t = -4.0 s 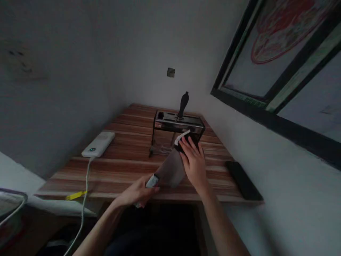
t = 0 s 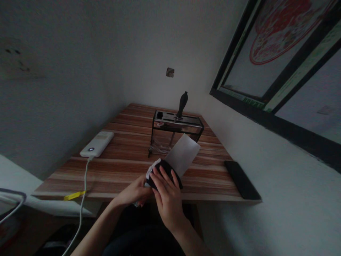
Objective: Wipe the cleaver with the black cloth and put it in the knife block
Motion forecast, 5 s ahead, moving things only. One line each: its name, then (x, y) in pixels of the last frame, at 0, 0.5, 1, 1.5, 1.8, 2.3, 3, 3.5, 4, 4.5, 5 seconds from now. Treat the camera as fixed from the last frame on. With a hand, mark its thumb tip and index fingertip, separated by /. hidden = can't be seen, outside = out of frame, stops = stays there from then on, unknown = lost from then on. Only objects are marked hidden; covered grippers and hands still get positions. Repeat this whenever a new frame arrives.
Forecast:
black cloth with white edge: (163, 174) (166, 170) (178, 152) (189, 139) (186, 145) (161, 176) (163, 174) (177, 156) (191, 139) (178, 155) (164, 176)
left hand: (153, 192)/(155, 190) (159, 187)/(157, 188) (159, 188)/(158, 185) (158, 190)/(156, 188) (158, 190)/(155, 188) (153, 193)/(153, 192) (156, 190)/(156, 188) (159, 189)/(157, 186) (159, 190)/(157, 187) (159, 188)/(157, 186) (155, 193)/(156, 190)
right hand: (157, 187)/(149, 174) (161, 182)/(153, 170) (173, 162)/(167, 152) (185, 149)/(180, 139) (181, 155)/(175, 144) (154, 188)/(147, 175) (157, 186)/(149, 173) (171, 166)/(166, 155) (186, 147)/(183, 137) (173, 165)/(167, 154) (157, 189)/(151, 175)

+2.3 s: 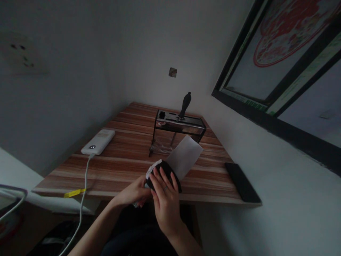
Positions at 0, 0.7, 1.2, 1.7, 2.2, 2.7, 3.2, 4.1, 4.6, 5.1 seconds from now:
black cloth with white edge: (163, 176) (164, 174) (178, 156) (193, 139) (180, 155) (165, 176) (166, 173) (190, 139) (184, 150) (165, 174)
left hand: (154, 193)/(154, 192) (157, 190)/(157, 188) (160, 189)/(158, 186) (160, 190)/(158, 187) (160, 188)/(158, 186) (155, 192)/(156, 190) (159, 189)/(158, 187) (161, 189)/(158, 186) (161, 188)/(158, 186) (154, 191)/(155, 191)
right hand: (155, 188)/(149, 175) (158, 186)/(151, 173) (173, 166)/(167, 155) (188, 148)/(185, 138) (174, 166)/(169, 154) (158, 189)/(152, 175) (161, 186)/(154, 172) (186, 148)/(182, 137) (178, 159)/(173, 148) (159, 186)/(150, 173)

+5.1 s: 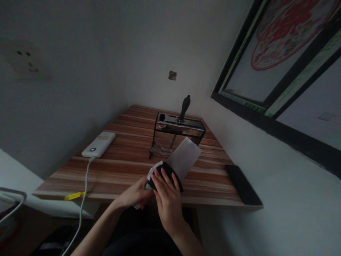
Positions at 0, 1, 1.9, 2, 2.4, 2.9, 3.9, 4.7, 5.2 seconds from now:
black cloth with white edge: (165, 176) (180, 154) (181, 157) (175, 165) (164, 178) (167, 174) (192, 142) (164, 177) (166, 177)
left hand: (154, 194)/(155, 194) (161, 189)/(160, 186) (161, 192)/(161, 188) (161, 191)/(161, 188) (153, 195)/(157, 193) (160, 191)/(159, 189) (160, 192)/(159, 189) (155, 194)/(156, 192) (158, 193)/(159, 189)
right hand: (159, 189)/(150, 176) (175, 164)/(169, 153) (176, 167)/(171, 155) (169, 176)/(164, 163) (158, 191)/(150, 177) (161, 186)/(154, 173) (189, 151)/(185, 140) (159, 191)/(152, 177) (160, 190)/(153, 176)

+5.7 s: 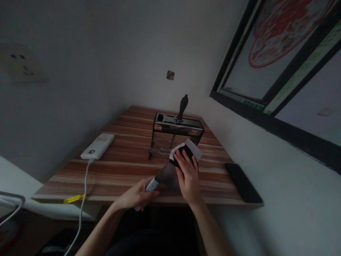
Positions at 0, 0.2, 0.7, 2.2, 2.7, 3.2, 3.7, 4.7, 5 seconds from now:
steel cleaver with grey handle: (172, 171) (172, 172) (174, 172) (181, 174) (175, 167) (176, 168) (178, 170) (173, 164) (171, 163)
black cloth with white edge: (183, 156) (189, 147) (213, 149) (180, 196) (181, 185) (181, 186) (183, 188) (165, 177) (164, 172)
left hand: (161, 193)/(158, 190) (160, 193)/(158, 191) (161, 195)/(158, 193) (170, 196)/(165, 190) (173, 191)/(169, 194) (173, 196)/(168, 199) (173, 201)/(167, 202) (165, 197)/(162, 199) (163, 200)/(164, 201)
right hand: (178, 167)/(173, 155) (185, 158)/(181, 146) (221, 149)/(221, 143) (186, 182)/(183, 179) (187, 171)/(185, 167) (190, 172)/(187, 169) (188, 182)/(185, 177) (156, 192)/(147, 177) (157, 186)/(146, 172)

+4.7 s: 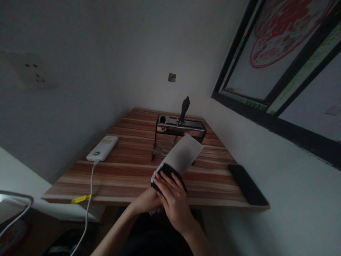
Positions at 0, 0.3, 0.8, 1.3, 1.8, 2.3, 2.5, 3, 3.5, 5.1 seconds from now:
black cloth with white edge: (168, 178) (167, 173) (185, 155) (198, 144) (178, 167) (169, 181) (169, 181) (169, 178) (185, 158) (167, 180)
left hand: (168, 198)/(166, 200) (167, 201)/(167, 202) (173, 199)/(169, 200) (173, 201)/(167, 203) (170, 202)/(170, 201) (166, 201)/(170, 202) (166, 202)/(167, 206) (166, 203)/(167, 204) (172, 200)/(169, 199) (166, 200)/(173, 197)
right hand: (160, 193)/(151, 178) (160, 187)/(149, 173) (179, 165)/(172, 153) (193, 151)/(189, 140) (171, 179)/(164, 166) (163, 192)/(155, 180) (162, 193)/(156, 181) (164, 190)/(156, 177) (180, 168)/(174, 158) (162, 190)/(153, 177)

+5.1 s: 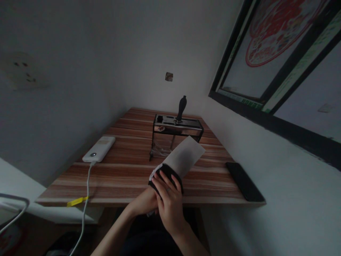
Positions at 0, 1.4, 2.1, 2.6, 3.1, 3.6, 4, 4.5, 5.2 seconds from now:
black cloth with white edge: (165, 179) (190, 149) (196, 143) (176, 165) (166, 177) (166, 177) (175, 165) (191, 146) (186, 154)
left hand: (164, 200)/(172, 196) (170, 200)/(165, 202) (169, 201)/(166, 201) stops
right hand: (160, 189)/(150, 177) (185, 157)/(180, 147) (191, 150)/(188, 141) (170, 174)/(162, 164) (161, 186)/(151, 175) (160, 187)/(151, 175) (169, 175)/(161, 166) (187, 155)/(182, 146) (181, 162)/(175, 153)

